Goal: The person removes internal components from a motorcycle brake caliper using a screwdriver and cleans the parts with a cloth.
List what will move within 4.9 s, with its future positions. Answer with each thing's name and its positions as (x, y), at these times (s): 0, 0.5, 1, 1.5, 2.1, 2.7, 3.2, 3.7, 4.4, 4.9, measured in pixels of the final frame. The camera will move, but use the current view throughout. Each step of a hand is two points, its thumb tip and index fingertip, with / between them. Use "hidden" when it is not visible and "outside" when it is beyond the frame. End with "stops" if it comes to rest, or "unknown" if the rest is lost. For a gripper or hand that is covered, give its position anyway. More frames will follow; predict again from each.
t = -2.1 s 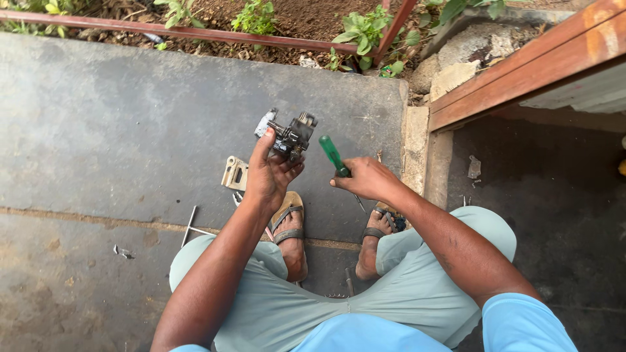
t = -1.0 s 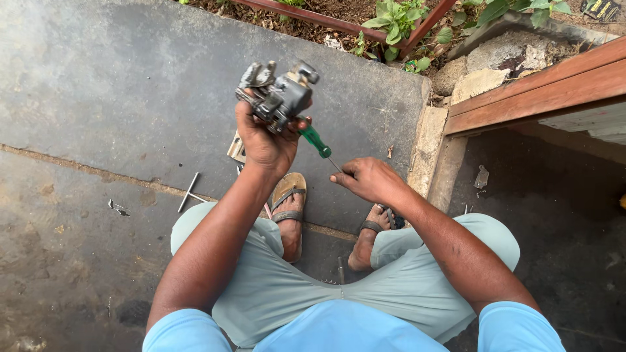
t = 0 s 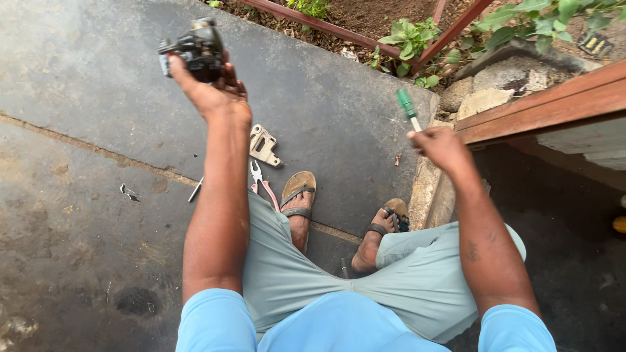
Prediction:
black metal brake caliper: (196, 52) (172, 66) (179, 109) (184, 94) (211, 69) (227, 77) (250, 75) (274, 71) (273, 73) (316, 60)
green-handled screwdriver: (412, 115) (539, 170) (562, 227) (530, 267) hidden hidden hidden hidden hidden hidden
cylindrical metal caliper piston: hidden hidden hidden hidden (566, 190) (424, 139) (409, 138) (399, 141) (398, 138) (430, 145)
left hand: (171, 63)/(210, 54) (141, 75)/(189, 56) (149, 103)/(173, 91) (160, 93)/(194, 82) (184, 67)/(217, 69) (199, 73)/(232, 79) (226, 68)/(257, 78) (254, 67)/(277, 76) (253, 65)/(277, 76) (316, 103)/(314, 85)
right hand: (410, 136)/(416, 146) (534, 183)/(534, 194) (542, 212)/(535, 228) (526, 254)/(521, 273) (611, 195)/(589, 189) (440, 134)/(429, 126) (421, 133)/(411, 124) (404, 142)/(401, 128) (400, 144)/(399, 125) (424, 150)/(423, 132)

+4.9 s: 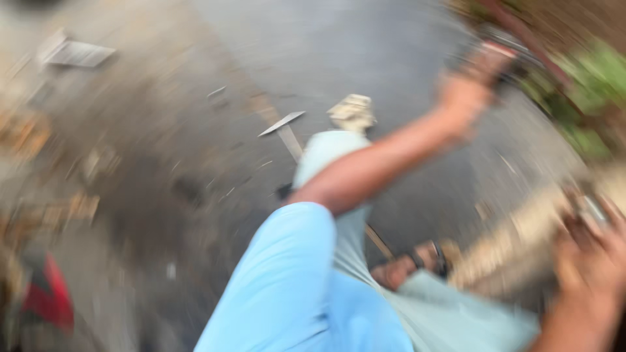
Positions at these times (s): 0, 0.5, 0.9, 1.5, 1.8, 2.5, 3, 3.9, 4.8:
black metal brake caliper: (499, 55) (459, 45) (451, 43) (471, 57) (475, 61) (463, 60) (444, 45) (461, 60) (466, 63)
cylindrical metal caliper piston: (590, 210) (572, 181) (560, 173) (566, 191) (568, 191) (555, 181) (553, 181) (610, 184) (596, 179)
left hand: (470, 104)/(477, 82) (461, 38)/(461, 47) (446, 25)/(454, 46) (473, 44)/(468, 62) (476, 43)/(466, 59) (460, 41)/(461, 63) (440, 28)/(446, 49) (460, 42)/(459, 65) (469, 48)/(460, 63)
right hand: (580, 213)/(587, 191) (568, 187)/(578, 170) (560, 180)/(570, 161) (563, 200)/(573, 181) (564, 201)/(578, 178) (555, 187)/(563, 171) (552, 181)/(563, 173) outside/(612, 187) (612, 184)/(597, 181)

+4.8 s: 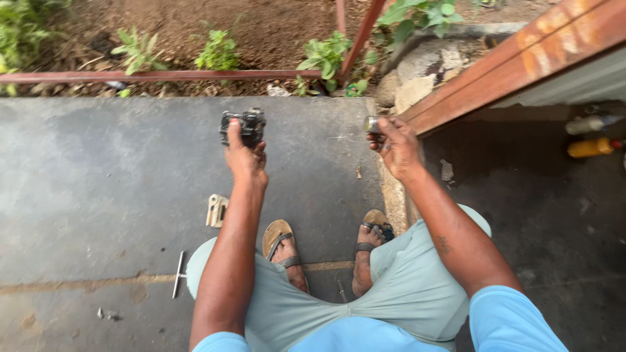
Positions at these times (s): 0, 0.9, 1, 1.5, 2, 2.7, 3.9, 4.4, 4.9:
cylindrical metal caliper piston: (374, 125) (366, 134) (364, 132) (365, 136) (364, 142) (366, 149) (358, 154) stops
left hand: (233, 121)/(243, 129) (235, 122)/(251, 132) (234, 123)/(249, 132) (236, 123)/(246, 131) (244, 123)/(250, 132) (247, 122)/(253, 132) (239, 126)/(253, 137) stops
right hand: (381, 121)/(377, 125) (368, 131)/(375, 134) (368, 131)/(374, 135) (368, 132)/(374, 136) (365, 139)/(374, 141) (350, 162)/(361, 135) (345, 165)/(350, 145) stops

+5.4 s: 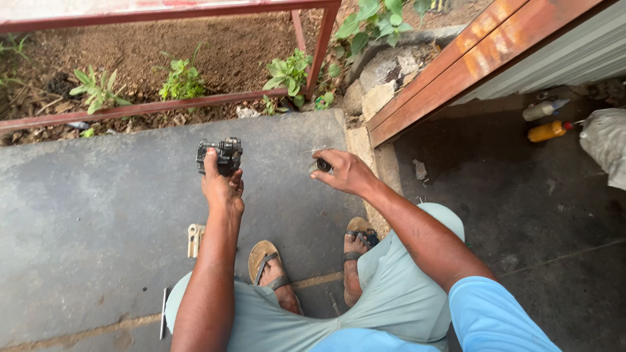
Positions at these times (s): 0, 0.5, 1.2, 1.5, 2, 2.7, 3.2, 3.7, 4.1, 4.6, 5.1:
black metal brake caliper: (221, 156) (223, 154) (224, 155) (223, 156) (222, 156) (227, 156) (246, 154) (270, 140) (266, 149) (253, 145) (240, 150)
cylindrical metal caliper piston: (324, 163) (323, 163) (323, 165) (323, 167) (322, 167) (321, 165) (326, 151) (308, 141) (323, 141) stops
left hand: (209, 151)/(220, 158) (210, 148)/(222, 157) (211, 150)/(222, 158) (210, 151)/(220, 158) (210, 152)/(220, 158) (217, 152)/(223, 158) (237, 147)/(242, 153) (262, 144)/(265, 141) (259, 148)/(261, 147) (238, 148)/(250, 147) (227, 149)/(245, 151)
right hand: (313, 176)/(315, 156) (314, 176)/(315, 156) (314, 177)/(313, 155) (313, 179)/(313, 155) (313, 181)/(311, 156) (318, 177)/(318, 148) (332, 142)/(324, 141) (323, 147)/(310, 131) (334, 146)/(320, 130) (329, 132)/(318, 136) (332, 131)/(317, 127)

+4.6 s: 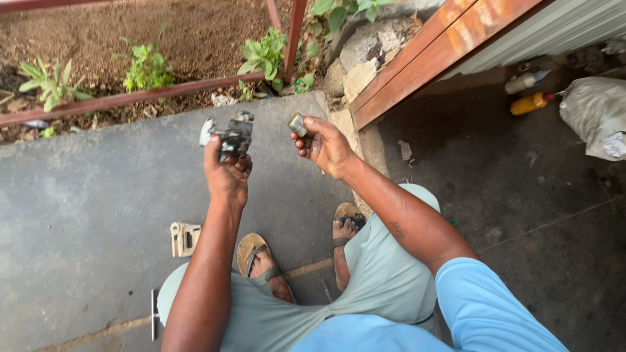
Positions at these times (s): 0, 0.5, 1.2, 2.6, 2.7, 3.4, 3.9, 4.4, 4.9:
black metal brake caliper: (230, 136) (216, 142) (213, 144) (215, 145) (216, 146) (215, 148) (223, 144) (246, 142) (261, 148)
cylindrical metal caliper piston: (298, 126) (302, 127) (295, 133) (295, 137) (306, 127) (299, 145) (291, 151) (283, 162) (282, 168)
left hand: (213, 140)/(227, 138) (202, 142)/(222, 143) (200, 141)/(215, 147) (203, 143)/(215, 148) (203, 144)/(216, 150) (202, 144)/(216, 150) (206, 144)/(225, 144) (224, 142)/(245, 143) (237, 144)/(258, 144)
right hand: (309, 120)/(297, 124) (312, 119)/(296, 115) (303, 126)/(290, 122) (302, 130)/(290, 128) (313, 119)/(298, 120) (291, 151)/(294, 139) (285, 161)/(286, 146) (278, 173)/(280, 153) (282, 175)/(278, 150)

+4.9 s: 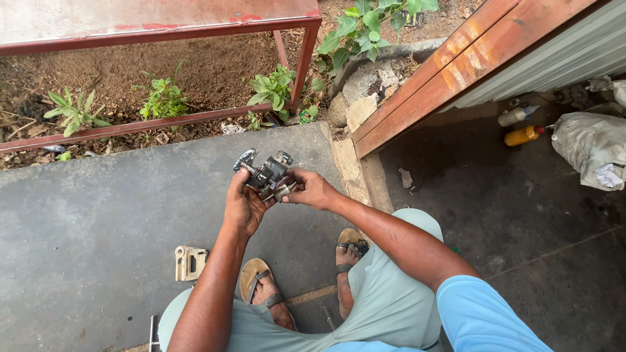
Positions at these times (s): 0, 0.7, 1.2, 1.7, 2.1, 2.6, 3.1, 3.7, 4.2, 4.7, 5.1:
black metal brake caliper: (265, 172) (249, 168) (245, 168) (248, 167) (248, 174) (233, 166) (232, 169) (231, 175) (241, 174) (285, 187) (283, 186)
cylindrical metal caliper piston: (285, 192) (270, 187) (265, 185) (266, 188) (267, 194) (258, 187) (253, 188) (253, 194) (263, 195) hidden hidden
small dark cloth: (362, 246) (362, 246) (362, 246) (393, 242) (420, 238) (354, 145) (320, 194) (301, 184) (311, 180) (306, 196) (302, 208)
left hand: (243, 169)/(262, 168) (229, 167)/(248, 164) (225, 169)/(243, 166) (230, 167)/(243, 166) (232, 172)/(242, 170) (219, 170)/(230, 165) (212, 171)/(222, 163) (212, 177)/(226, 174) (221, 181)/(239, 176) (263, 185)/(273, 182) (261, 184)/(269, 181)
right hand: (285, 199)/(282, 175) (292, 179)/(292, 162) (393, 158)/(392, 148) (393, 226)/(394, 228) (417, 217)/(411, 222) (360, 113)/(359, 117) (320, 171)/(316, 165) (306, 168)/(306, 164) (310, 166)/(305, 153) (284, 218)/(281, 183) (294, 216)/(287, 199)

